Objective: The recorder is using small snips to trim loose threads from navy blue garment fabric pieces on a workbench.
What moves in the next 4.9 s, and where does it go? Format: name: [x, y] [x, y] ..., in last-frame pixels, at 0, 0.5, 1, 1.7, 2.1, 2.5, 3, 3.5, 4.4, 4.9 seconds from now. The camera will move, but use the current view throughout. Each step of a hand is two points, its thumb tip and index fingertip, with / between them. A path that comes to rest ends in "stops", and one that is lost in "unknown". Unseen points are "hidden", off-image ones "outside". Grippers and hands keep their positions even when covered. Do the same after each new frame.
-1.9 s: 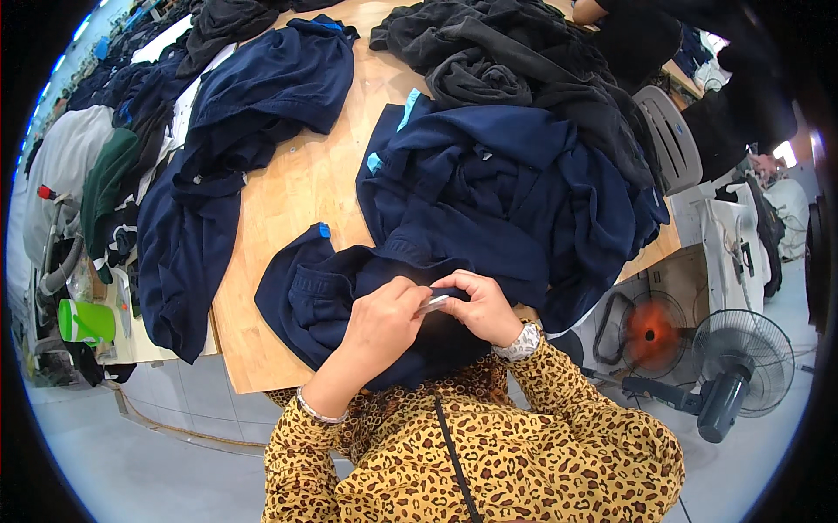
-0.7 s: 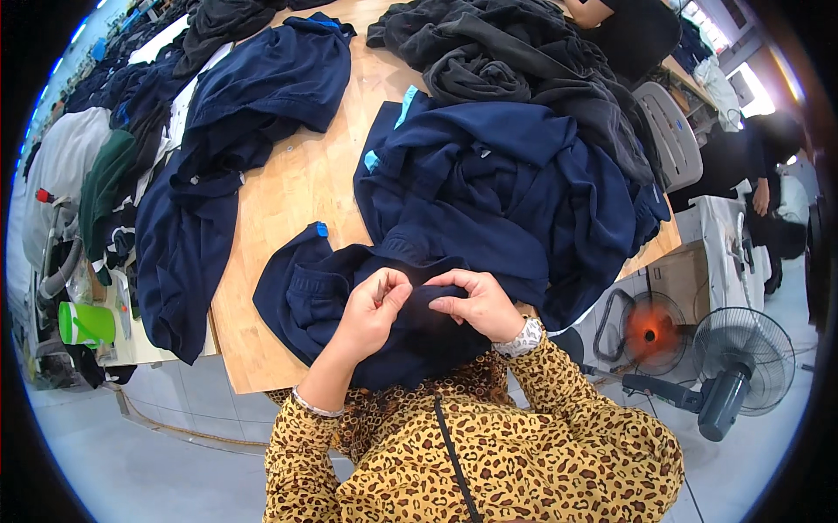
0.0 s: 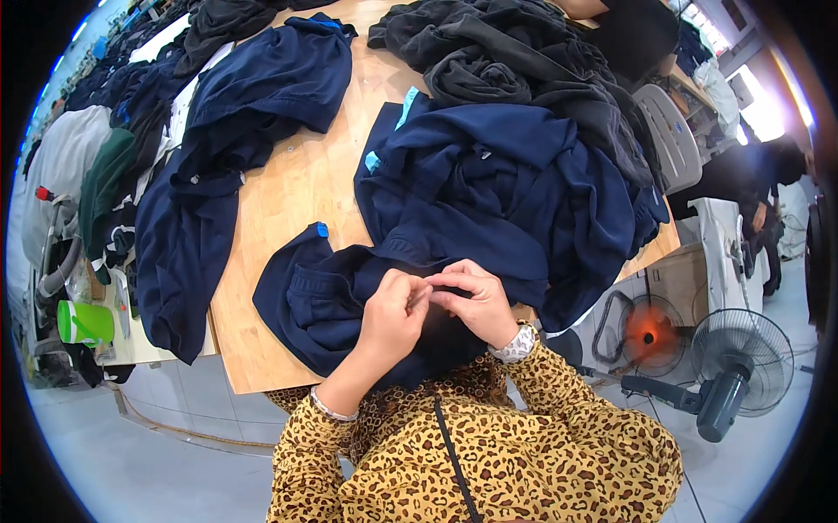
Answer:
small metal thread snips with red handle: [415, 298] [410, 289] [434, 287] [403, 282] [402, 291] [401, 283] [392, 296] [407, 295] [438, 305] [412, 292]
left hand: [426, 295]/[421, 290] [418, 299]/[408, 273] [437, 299]/[427, 286] [420, 283]/[415, 271] [438, 291]/[428, 267] [431, 300]/[430, 282] [424, 297]/[421, 283] [424, 284]/[418, 282] [425, 300]/[421, 295] [416, 294]/[414, 287]
right hand: [434, 298]/[430, 281] [450, 274]/[448, 275] [454, 270]/[452, 270] [447, 280]/[452, 263] [450, 281]/[457, 259] [438, 299]/[429, 275] [436, 297]/[440, 289] [436, 293]/[432, 272] [434, 304]/[435, 290] [431, 303]/[427, 284]

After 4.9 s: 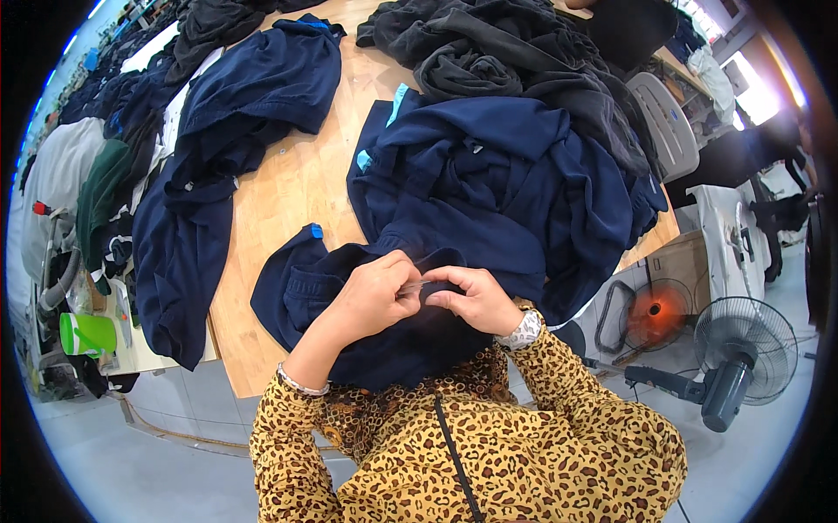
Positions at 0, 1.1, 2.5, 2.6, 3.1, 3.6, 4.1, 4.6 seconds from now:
small metal thread snips with red handle: [409, 290] [403, 300] [394, 284] [394, 284] [392, 281] [399, 289] [380, 300] [435, 327]
left hand: [413, 292]/[411, 285] [408, 316]/[398, 285] [424, 298]/[417, 277] [425, 300]/[420, 277] [414, 280]/[416, 292] [418, 286]/[419, 289] [413, 297]/[412, 292] [418, 320]/[422, 313]
right hand: [428, 300]/[424, 281] [429, 300]/[427, 286] [448, 301]/[451, 265] [434, 314]/[430, 274] [430, 300]/[437, 281] [423, 305]/[429, 291] [431, 319]/[439, 301] [430, 319]/[427, 302]

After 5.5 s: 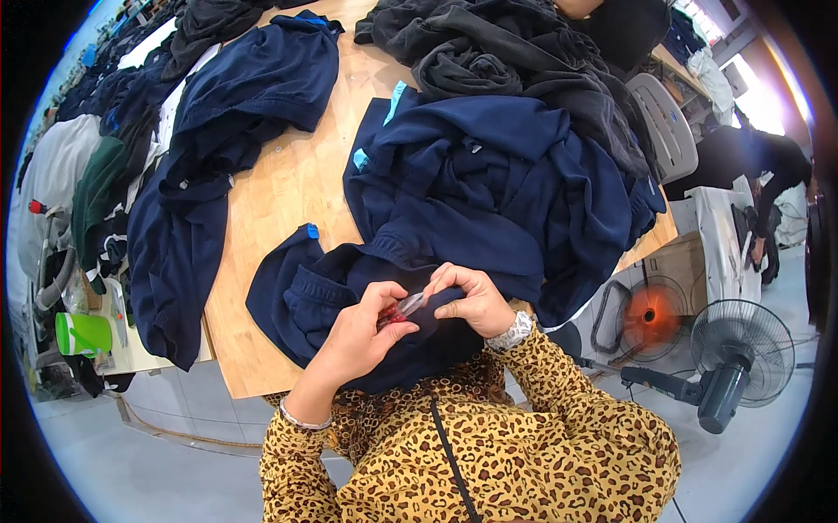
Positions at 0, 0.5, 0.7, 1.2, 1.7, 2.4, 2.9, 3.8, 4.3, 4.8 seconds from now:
small metal thread snips with red handle: [403, 309] [414, 312] [411, 312] [411, 312] [399, 290] [394, 305] [389, 302] [381, 289] [380, 298] [400, 290]
left hand: [414, 327]/[403, 291] [421, 330]/[409, 297] [419, 330]/[409, 298] [415, 326]/[406, 293] [416, 312]/[402, 270] [423, 305]/[415, 280] [429, 298]/[414, 274] [422, 304]/[414, 281] [416, 294]/[412, 280] [415, 278]/[413, 280]
right hand: [432, 317]/[434, 300] [432, 320]/[429, 303] [431, 320]/[426, 303] [426, 319]/[424, 302] [433, 308]/[428, 290] [457, 275]/[440, 286] [465, 268]/[445, 266] [428, 306]/[418, 266] [424, 297]/[424, 289] [422, 297]/[421, 291]

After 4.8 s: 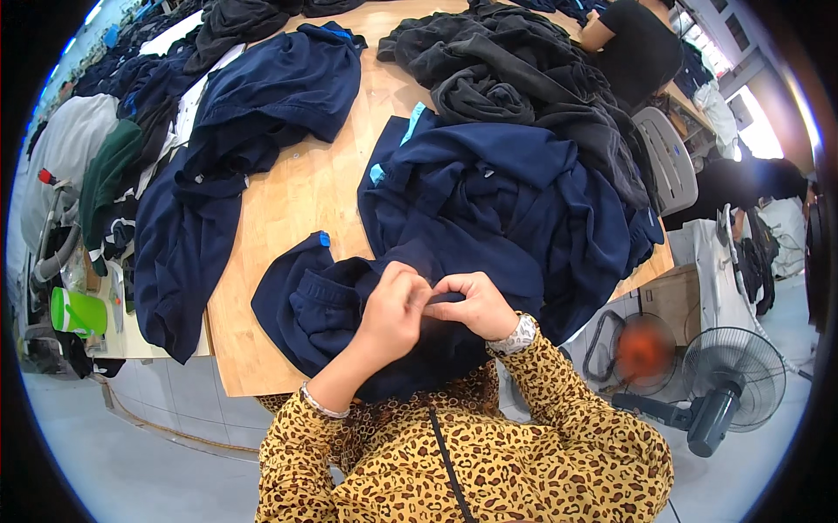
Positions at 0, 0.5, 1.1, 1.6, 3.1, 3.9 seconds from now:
small metal thread snips with red handle: [409, 301] [409, 303] [381, 297] [395, 319] [386, 306] [370, 313]
left hand: [424, 291]/[422, 292] [421, 298]/[419, 296] [417, 294]/[410, 289] [415, 321]/[417, 293] [419, 301]/[417, 297] [403, 301]/[402, 293]
right hand: [429, 309]/[428, 304] [427, 312]/[428, 303] [427, 311]/[434, 302] [442, 307]/[425, 295] [432, 326]/[421, 263] [430, 325]/[416, 289]

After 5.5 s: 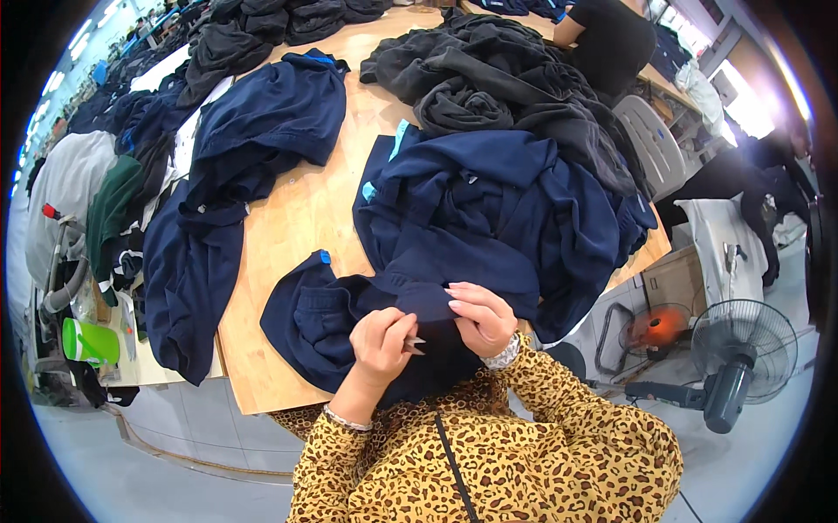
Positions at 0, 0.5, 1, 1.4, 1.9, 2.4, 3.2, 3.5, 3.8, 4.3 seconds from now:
small metal thread snips with red handle: [412, 345] [424, 348] [420, 337] [420, 338] [406, 329] [394, 308] [419, 311] [416, 314] [417, 324] [416, 324]
left hand: [410, 319]/[410, 314] [421, 323]/[419, 322] [416, 318]/[414, 313] [424, 321]/[421, 317] [428, 312]/[428, 301] [415, 294]/[407, 286] [428, 322]/[410, 306] [424, 323]/[407, 309] [429, 333]/[407, 315] [429, 333]/[409, 314]
right hand: [456, 306]/[453, 301] [445, 311]/[441, 304] [438, 313]/[450, 306] [445, 306]/[434, 302] [437, 312]/[436, 305] [434, 310]/[437, 306] [435, 311]/[434, 305] [436, 312]/[433, 305] [445, 315]/[437, 309] [444, 315]/[439, 311]

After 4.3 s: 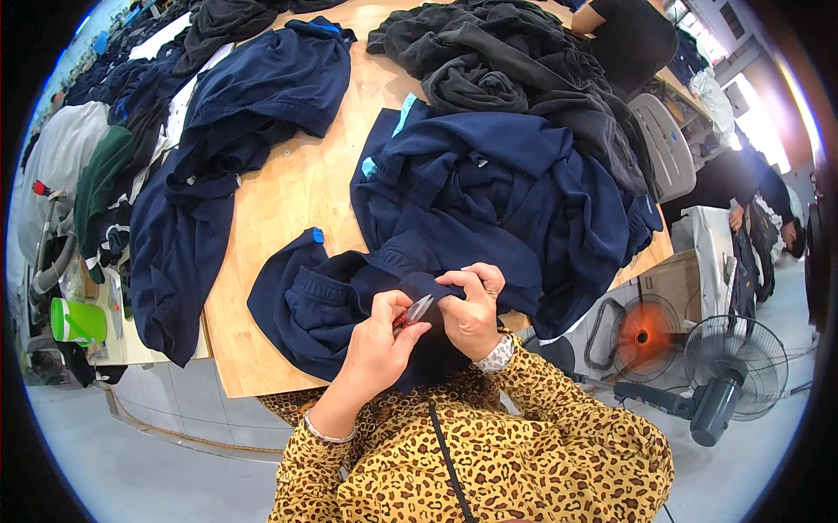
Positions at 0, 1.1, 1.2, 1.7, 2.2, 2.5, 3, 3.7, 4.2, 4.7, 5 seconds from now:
small metal thread snips with red handle: [412, 312] [380, 296] [397, 320] [383, 315] [362, 310] [385, 321] [389, 329] [373, 298] [383, 299] [401, 303] [396, 310]
left hand: [425, 323]/[405, 302] [409, 295]/[406, 294] [423, 306]/[419, 302] [414, 302]/[411, 300] [398, 303]/[397, 314] [407, 319]/[399, 312] [424, 321]/[424, 314] [401, 285]/[399, 285] [410, 306]/[412, 289] [425, 320]/[420, 280] [420, 323]/[418, 281]
right hand: [441, 303]/[437, 300] [438, 312]/[435, 312] [438, 314]/[436, 315] [440, 309]/[435, 310] [438, 309]/[436, 310] [438, 309]/[436, 310] [440, 309]/[435, 305] [430, 307]/[430, 301] [444, 317]/[433, 272] [418, 316]/[412, 271] [438, 310]/[422, 273]

